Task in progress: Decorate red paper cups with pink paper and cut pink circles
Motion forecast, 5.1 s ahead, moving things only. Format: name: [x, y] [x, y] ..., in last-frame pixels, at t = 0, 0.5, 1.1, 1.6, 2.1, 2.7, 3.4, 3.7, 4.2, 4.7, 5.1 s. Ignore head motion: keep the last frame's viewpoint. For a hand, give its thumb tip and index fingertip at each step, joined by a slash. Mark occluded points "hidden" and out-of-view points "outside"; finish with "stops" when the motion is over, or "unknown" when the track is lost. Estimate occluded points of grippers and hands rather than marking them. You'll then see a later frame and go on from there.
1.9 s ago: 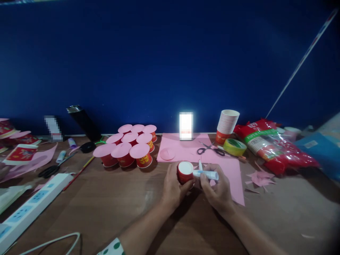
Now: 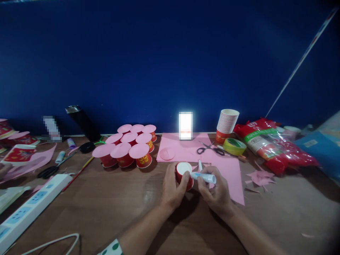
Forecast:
white and blue glue tube: [204, 177] [204, 177] [208, 171] [209, 168] [206, 171] [208, 168] [207, 168] [208, 168] [208, 168] [209, 166] [208, 165]
left hand: [186, 171]/[184, 164] [187, 172]/[183, 164] [188, 171]/[184, 164] [188, 173]/[183, 164] [186, 172]/[183, 162] [184, 174]/[179, 160] [184, 176]/[180, 160] [184, 176]/[180, 160] [185, 177]/[181, 160] [187, 176]/[175, 158] [189, 176]/[183, 162]
right hand: [200, 178]/[201, 176] [200, 178]/[201, 176] [204, 170]/[206, 170] [206, 166]/[207, 165] [203, 170]/[203, 168] [205, 167]/[205, 166] [205, 167]/[205, 167] [205, 167]/[205, 167] [205, 167]/[206, 166] [207, 163]/[207, 165] [206, 160]/[206, 166]

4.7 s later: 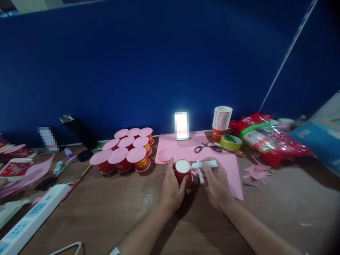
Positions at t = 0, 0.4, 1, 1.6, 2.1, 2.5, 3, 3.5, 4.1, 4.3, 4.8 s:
left hand: [185, 175]/[172, 159] [187, 175]/[180, 162] [191, 180]/[182, 163] [187, 178]/[181, 163] stops
right hand: [203, 161]/[203, 163] [202, 159]/[203, 165] [201, 161]/[202, 165] [201, 161]/[203, 163] [199, 164]/[200, 163] [198, 165]/[200, 162] [197, 167]/[200, 164] [197, 168]/[199, 165] stops

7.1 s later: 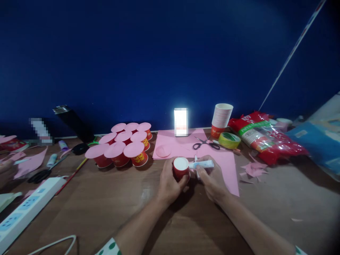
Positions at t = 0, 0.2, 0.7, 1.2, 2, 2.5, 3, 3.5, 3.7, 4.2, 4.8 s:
white and blue glue tube: [202, 164] [203, 164] [201, 165] [201, 167] [199, 173] [203, 164] [201, 166] [201, 167] [201, 167] [200, 171] [200, 171]
right hand: [197, 165]/[198, 165] [197, 165]/[199, 165] [196, 166]/[197, 165] [195, 169]/[197, 166] [196, 174]/[193, 170] [198, 164]/[200, 164] [196, 168]/[198, 167] [196, 168]/[198, 166] [196, 169]/[198, 167] [197, 174]/[196, 169] [197, 173]/[195, 168]

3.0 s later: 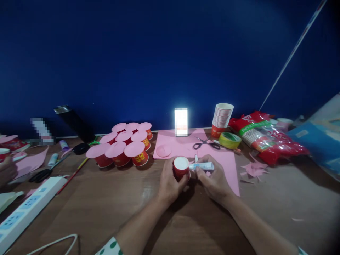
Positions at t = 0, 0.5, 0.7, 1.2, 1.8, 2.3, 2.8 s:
right hand: [197, 168]/[198, 166] [197, 168]/[198, 166] [197, 169]/[198, 166] [197, 174]/[197, 169] [197, 172]/[196, 168] [197, 171]/[196, 167] [197, 175]/[195, 170]

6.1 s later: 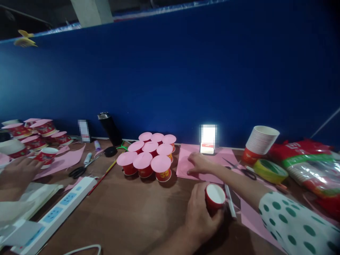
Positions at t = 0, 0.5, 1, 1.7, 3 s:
red paper cup: [215, 199] [215, 199] [214, 200] [219, 211] [219, 211]
pink paper circle: [188, 166] [200, 162] [241, 180] [228, 203] [220, 185]
left hand: [220, 209]/[213, 186] [218, 209]/[214, 187] [217, 206]/[207, 181] [211, 178]/[206, 174] [211, 178]/[204, 172]
right hand: [189, 173]/[191, 165] [196, 165]/[196, 155] [247, 174]/[245, 165] [233, 187]/[227, 169] [233, 183]/[233, 183]

